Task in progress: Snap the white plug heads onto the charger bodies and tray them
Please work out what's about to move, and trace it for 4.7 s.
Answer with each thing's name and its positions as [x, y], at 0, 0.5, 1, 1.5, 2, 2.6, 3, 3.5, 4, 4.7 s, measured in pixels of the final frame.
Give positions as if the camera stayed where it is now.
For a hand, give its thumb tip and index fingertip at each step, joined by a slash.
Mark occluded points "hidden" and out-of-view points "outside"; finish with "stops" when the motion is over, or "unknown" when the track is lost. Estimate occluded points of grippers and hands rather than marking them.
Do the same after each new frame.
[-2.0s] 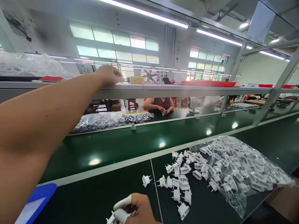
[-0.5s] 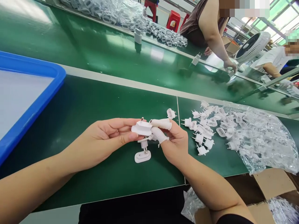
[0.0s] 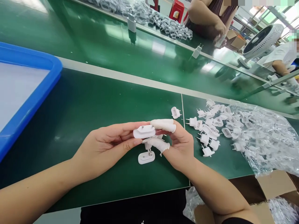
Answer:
white two-pin plug head: [144, 131] [145, 137] [144, 138] [142, 137] [147, 133] [143, 138] [141, 137] [139, 139] [139, 141] [139, 138]
left hand: [147, 139]/[149, 124] [141, 142]/[146, 124] [138, 143]/[147, 124] [137, 144]/[146, 126] [141, 141]/[146, 121] [142, 138]/[146, 129] [142, 137]/[147, 132] [143, 140]/[147, 133] [140, 140]/[145, 134] [142, 139]/[144, 133]
right hand: [148, 140]/[151, 126] [149, 139]/[152, 131] [151, 140]/[153, 131] [150, 138]/[150, 129] [149, 142]/[150, 124] [150, 149]/[148, 127] [147, 147]/[147, 126] [147, 151]/[142, 130] [147, 152]/[144, 132] [147, 147]/[144, 130]

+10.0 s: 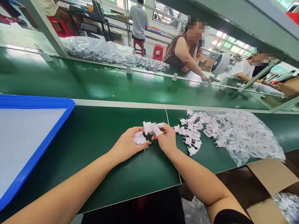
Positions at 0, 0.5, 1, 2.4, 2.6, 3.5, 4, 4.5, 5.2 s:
white two-pin plug head: [148, 128] [139, 134] [141, 134] [131, 144] [136, 140] [135, 145] [132, 145] [142, 139] [140, 136]
white two-pin plug head: [140, 139] [134, 157] stops
left hand: [151, 142]/[145, 132] [141, 138]/[143, 125] [139, 136]/[141, 128] [136, 124]/[134, 143] [137, 128]/[139, 140] [144, 136]/[134, 148] [134, 124]/[137, 145] [141, 133]/[144, 138] [139, 131]/[144, 129]
right hand: [148, 124]/[151, 129] [146, 136]/[145, 133] unknown

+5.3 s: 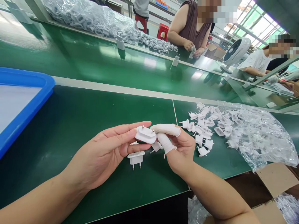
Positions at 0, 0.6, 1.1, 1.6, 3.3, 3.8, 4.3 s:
white two-pin plug head: [146, 134] [162, 114] [162, 131] [170, 133] hidden hidden hidden
white two-pin plug head: [134, 144] [134, 144] [141, 124] [147, 126] [144, 133] [144, 137] [145, 133]
left hand: [146, 129]/[151, 124] [141, 141]/[138, 123] [145, 120]/[145, 119] [147, 130]/[152, 121] [152, 136]/[152, 125] [152, 138]/[148, 132] [153, 136]/[149, 131]
right hand: [160, 134]/[152, 131] [160, 115]/[166, 114] [153, 128]/[157, 126] [150, 132]/[157, 127] [153, 141]/[151, 139] unknown

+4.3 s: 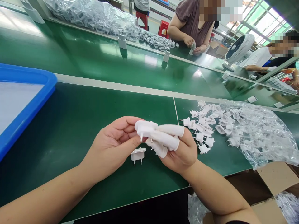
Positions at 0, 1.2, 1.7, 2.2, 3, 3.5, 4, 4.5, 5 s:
white two-pin plug head: [146, 129] [156, 139] [155, 149] [157, 142] [156, 141] [154, 144] stops
white two-pin plug head: [138, 154] [142, 128] [140, 133] [147, 123] [147, 123] [146, 126] [144, 122] stops
left hand: [154, 132]/[150, 127] [137, 121]/[149, 120] [149, 122]/[145, 129] [145, 118]/[151, 118] [144, 122]/[148, 124] [146, 123]/[146, 124] [148, 120]/[146, 123] [148, 121]/[146, 128] [139, 121]/[143, 127]

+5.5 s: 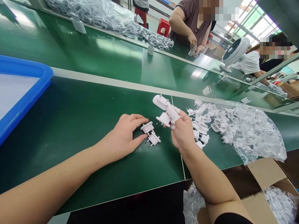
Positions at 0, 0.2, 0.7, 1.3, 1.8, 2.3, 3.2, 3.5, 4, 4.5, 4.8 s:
white two-pin plug head: [161, 102] [163, 102] [158, 114] [162, 111] [162, 111] hidden hidden hidden hidden hidden hidden
white two-pin plug head: [148, 128] [146, 121] [142, 116] [147, 121] [149, 120] [147, 121] [160, 112] [165, 107] [168, 106] [170, 105] [174, 102]
white two-pin plug head: [154, 139] [154, 139] [154, 139] [154, 139] [154, 139] [154, 139] [154, 139] [154, 130] [145, 121] [150, 139] [150, 139]
left hand: [147, 130]/[148, 121] [148, 124]/[144, 124] [150, 123]/[142, 120] [144, 118]/[146, 126] [147, 117]/[145, 116] [146, 116]/[144, 116] [149, 143]/[149, 125] [155, 135]/[154, 132] [148, 124]/[153, 127] [154, 125]/[149, 119] [152, 81]/[140, 72]
right hand: [164, 108]/[160, 110] [166, 108]/[164, 108] [164, 118]/[163, 113] [150, 126]/[151, 117] [151, 124]/[152, 116] [152, 123]/[151, 115] [156, 119]/[162, 102] [161, 111]/[166, 103] [151, 123]/[152, 119] [167, 103]/[169, 101] [173, 99]/[171, 102]

